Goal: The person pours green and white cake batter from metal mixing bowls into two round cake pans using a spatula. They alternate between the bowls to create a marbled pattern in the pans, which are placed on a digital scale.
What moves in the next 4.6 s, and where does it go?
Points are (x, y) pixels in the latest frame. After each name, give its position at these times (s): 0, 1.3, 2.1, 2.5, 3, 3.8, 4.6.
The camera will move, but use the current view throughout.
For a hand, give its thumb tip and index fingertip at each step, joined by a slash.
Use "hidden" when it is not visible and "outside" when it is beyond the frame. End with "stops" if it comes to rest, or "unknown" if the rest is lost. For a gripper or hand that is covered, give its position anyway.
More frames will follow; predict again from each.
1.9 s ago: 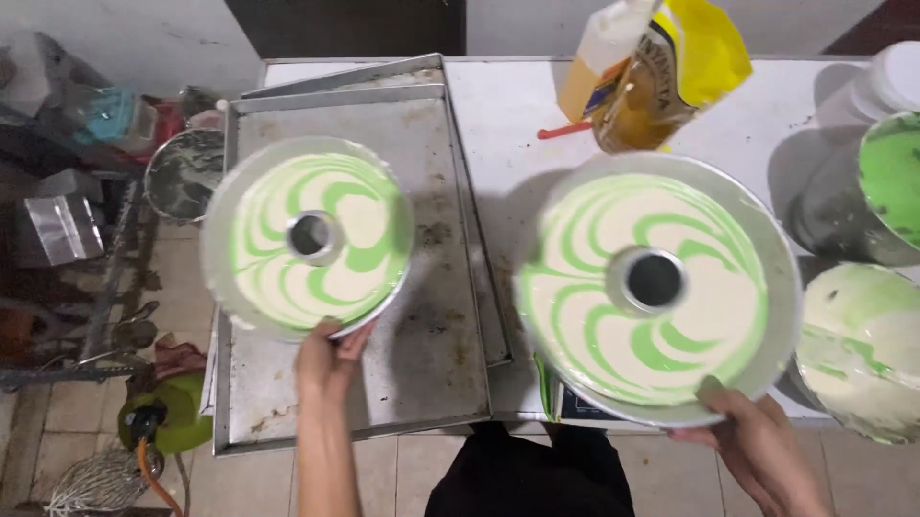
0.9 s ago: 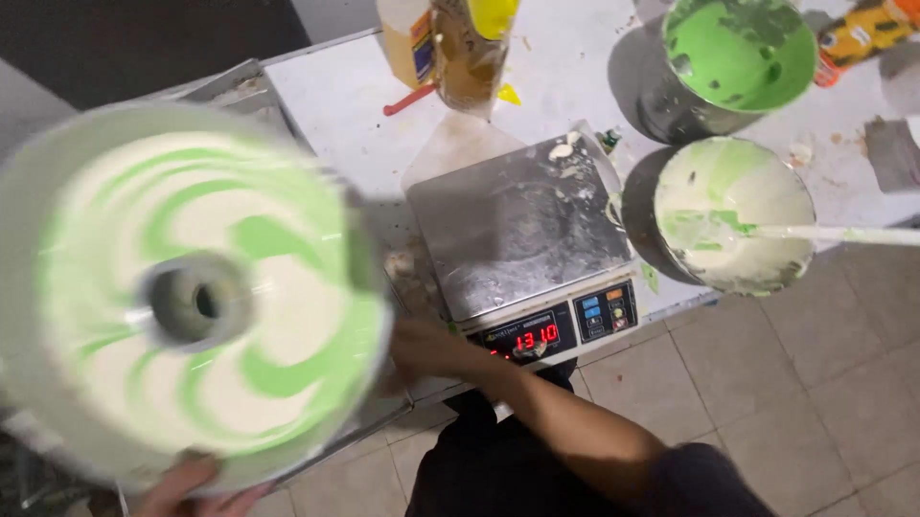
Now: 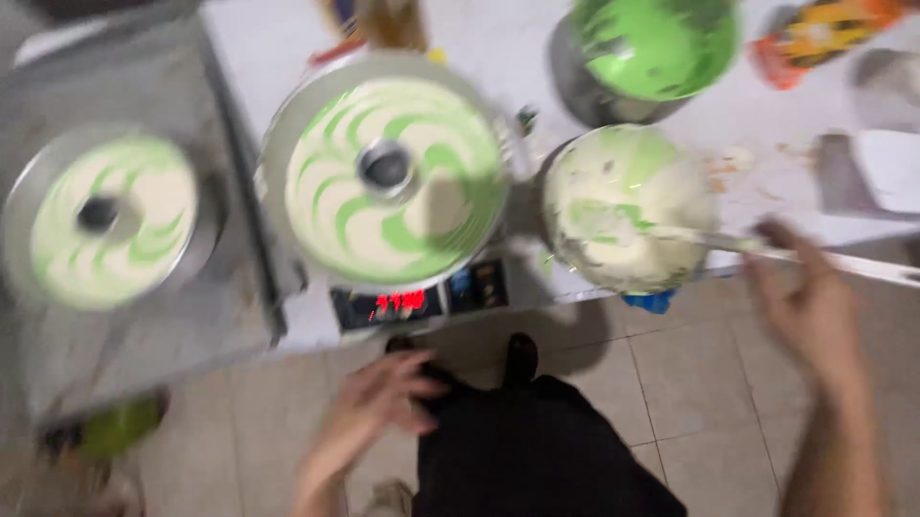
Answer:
metal mixing bowl of green batter: (650, 40) (649, 44) outside outside (444, 10) (415, 60) (416, 84)
long white spatula: (747, 248) (700, 278) outside outside (667, 152) (611, 233) (606, 244)
left hand: (409, 362)/(429, 359) (571, 62)/(561, 64) outside outside outside outside/(178, 19) outside/(191, 35)
right hand: (738, 262)/(752, 225) (747, 335)/(746, 309) outside outside (641, 163)/(644, 98) (578, 249)/(587, 194) (579, 266)/(589, 215)

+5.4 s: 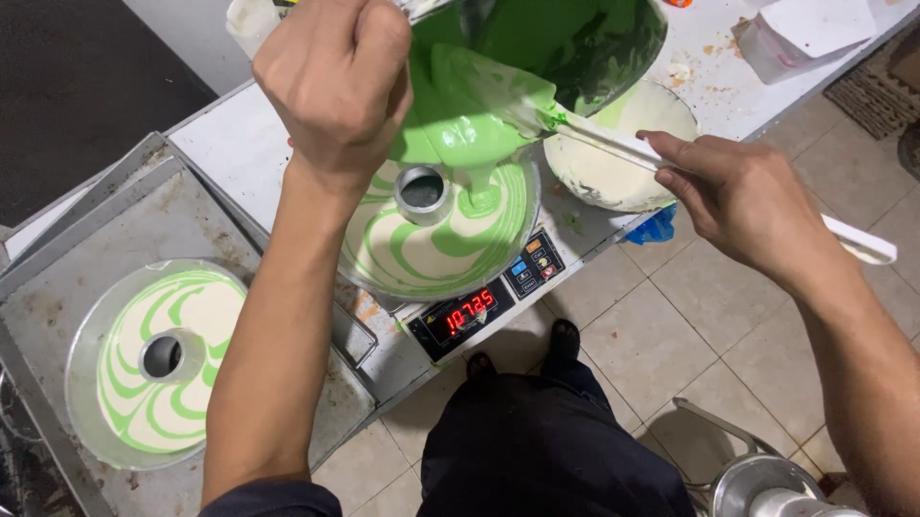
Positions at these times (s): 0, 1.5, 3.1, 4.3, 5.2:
metal mixing bowl of green batter: (517, 65) (371, 44) (736, 13) (731, 29) (731, 29)
metal mixing bowl of white batter: (618, 148) (618, 148) (618, 148) (644, 90) (490, 25)
long white spatula: (661, 161) (643, 232) hidden (821, 11) outside
left hand: (334, 43)/(367, 66) outside (669, 31)/(645, 38) (582, 73)/(590, 72) outside
right hand: (660, 178)/(647, 138) (648, 248)/(638, 217) unknown

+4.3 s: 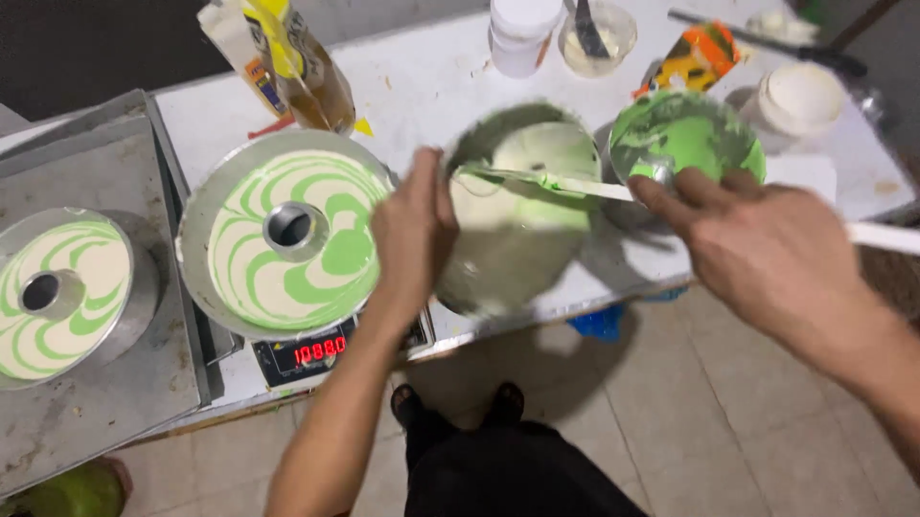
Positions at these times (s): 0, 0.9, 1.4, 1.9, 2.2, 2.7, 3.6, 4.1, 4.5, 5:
metal mixing bowl of white batter: (517, 208) (234, 122) (219, 139) (233, 152) (238, 157) (245, 158) (249, 153) (284, 140) (299, 131) (316, 122)
long white spatula: (668, 198) (505, 122) (474, 251) (472, 268) (471, 274) (462, 268) (465, 267) (457, 308) (471, 324) (497, 224)
left hand: (433, 178)/(441, 180) (136, 41)/(129, 23) (100, 41)/(105, 48) (111, 50)/(81, 84) (115, 54)/(84, 86) (113, 57)/(81, 85) (125, 58)/(90, 87) (133, 46)/(121, 66) unknown
right hand: (733, 223)/(643, 182) (535, 159)/(526, 102) (482, 269)/(479, 228) (482, 295)/(478, 248) (476, 300)/(475, 250) (472, 299)/(468, 251) (476, 295)/(470, 250) (467, 332)/(460, 298) (481, 344)/(472, 314) (520, 249)/(495, 215)

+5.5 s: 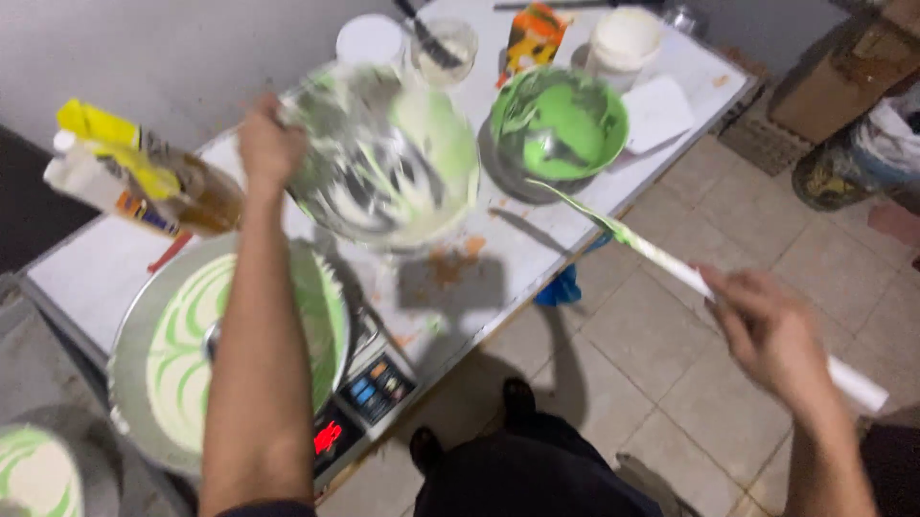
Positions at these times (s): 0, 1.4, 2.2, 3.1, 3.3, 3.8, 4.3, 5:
metal mixing bowl of green batter: (558, 126) (601, 136) (285, 172) (52, 347) (48, 356) (94, 340) (94, 351) (107, 345)
metal mixing bowl of white batter: (379, 155) (434, 245) stops
long white spatula: (697, 281) (767, 85) (473, 157) (404, 294) (415, 305) (421, 314) stops
left hand: (292, 136)/(288, 117) (513, 92)/(517, 87) (60, 166)/(90, 127) outside outside outside outside outside/(1, 431)
right hand: (712, 307)/(697, 269) (757, 91)/(683, 87) (544, 165)/(442, 107) (390, 304)/(362, 261) (406, 317)/(375, 273) (411, 326)/(383, 282) (418, 327)/(386, 285) (425, 331)/(393, 290)

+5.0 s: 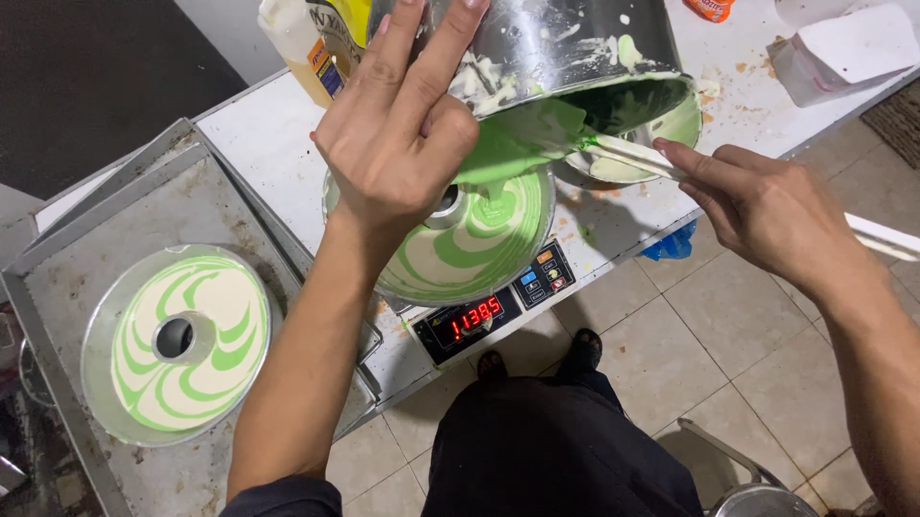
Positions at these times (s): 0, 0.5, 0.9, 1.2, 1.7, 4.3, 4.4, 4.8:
metal mixing bowl of green batter: (539, 75) (545, 74) (530, 74) (528, 75) (490, 77) (778, 54) (778, 61) (778, 61)
long white spatula: (690, 175) (691, 176) (687, 184) (680, 189) (677, 209) hidden hidden (866, 134)
left hand: (420, 83)/(427, 146) (422, 71)/(428, 143) (415, 76)/(419, 140) (415, 74)/(418, 134) (357, 44)/(373, 45) (744, 32)/(701, 29) (733, 63)/(706, 46) (566, 184)/(547, 199)
right hand: (684, 192)/(660, 142) (682, 193)/(658, 145) (682, 199)/(658, 154) (682, 206)/(657, 164) (679, 228)/(658, 193) unknown

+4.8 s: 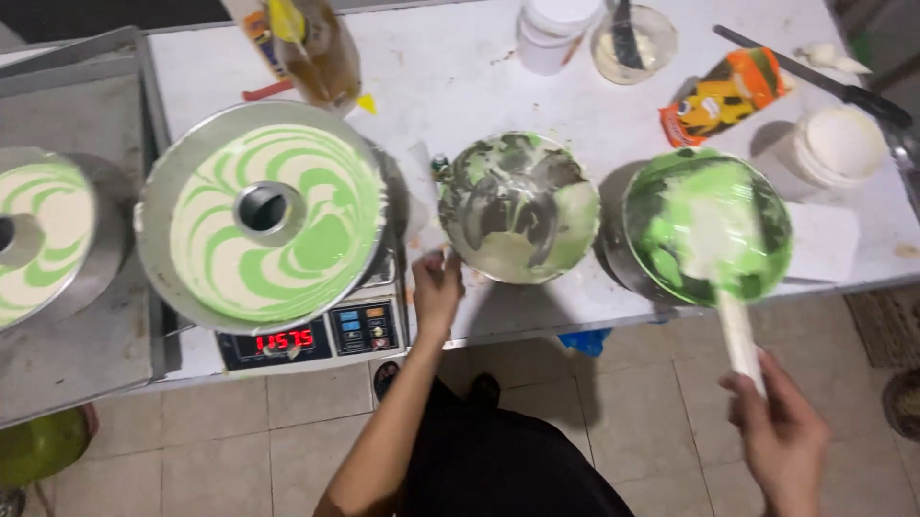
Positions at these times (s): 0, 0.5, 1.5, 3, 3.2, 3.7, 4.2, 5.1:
metal mixing bowl of white batter: (519, 208) (530, 229) (207, 114) (223, 125) (197, 100) (210, 112) (377, 134) (515, 152)
long white spatula: (737, 337) (677, 306) (474, 218) (448, 337) (457, 336) (457, 335) (578, 283) (813, 458)
left hand: (453, 252)/(440, 257) (447, 221)/(448, 205) outside (42, 23)/(36, 9) outside outside/(15, 4) unknown
right hand: (741, 379)/(755, 350) (704, 317)/(677, 283) (496, 250)/(478, 196) (456, 339)/(440, 306) (462, 345)/(446, 309) (471, 344)/(452, 314) (625, 330)/(586, 291) (803, 484)/(827, 456)

